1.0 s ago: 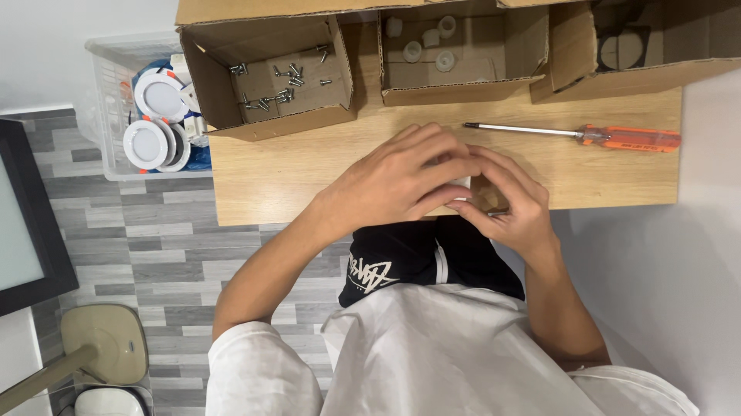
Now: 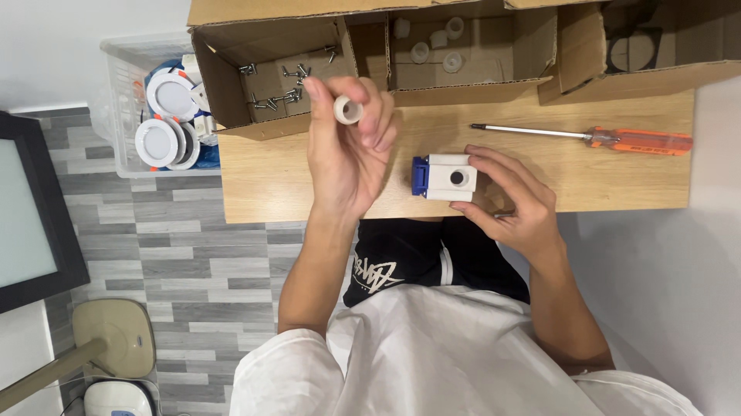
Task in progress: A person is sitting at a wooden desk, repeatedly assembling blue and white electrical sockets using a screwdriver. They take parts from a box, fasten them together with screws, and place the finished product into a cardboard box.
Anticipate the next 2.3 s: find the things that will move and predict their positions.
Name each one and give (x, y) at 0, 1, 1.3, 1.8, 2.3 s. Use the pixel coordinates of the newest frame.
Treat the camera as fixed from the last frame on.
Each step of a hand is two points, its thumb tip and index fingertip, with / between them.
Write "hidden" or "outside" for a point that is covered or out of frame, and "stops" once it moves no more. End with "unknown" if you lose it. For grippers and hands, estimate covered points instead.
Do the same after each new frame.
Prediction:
white plastic threaded cap: (348, 110) (345, 97) (420, 83) (444, 82) (468, 81)
left hand: (314, 84)/(360, 103) (315, 88)/(368, 88) (432, 85)/(436, 71) (445, 68)/(454, 66) (431, 194)/(461, 202)
right hand: (451, 200)/(473, 160) (451, 201)/(474, 161) (452, 201)/(474, 161) (451, 202)/(473, 162) (584, 156)/(620, 130)

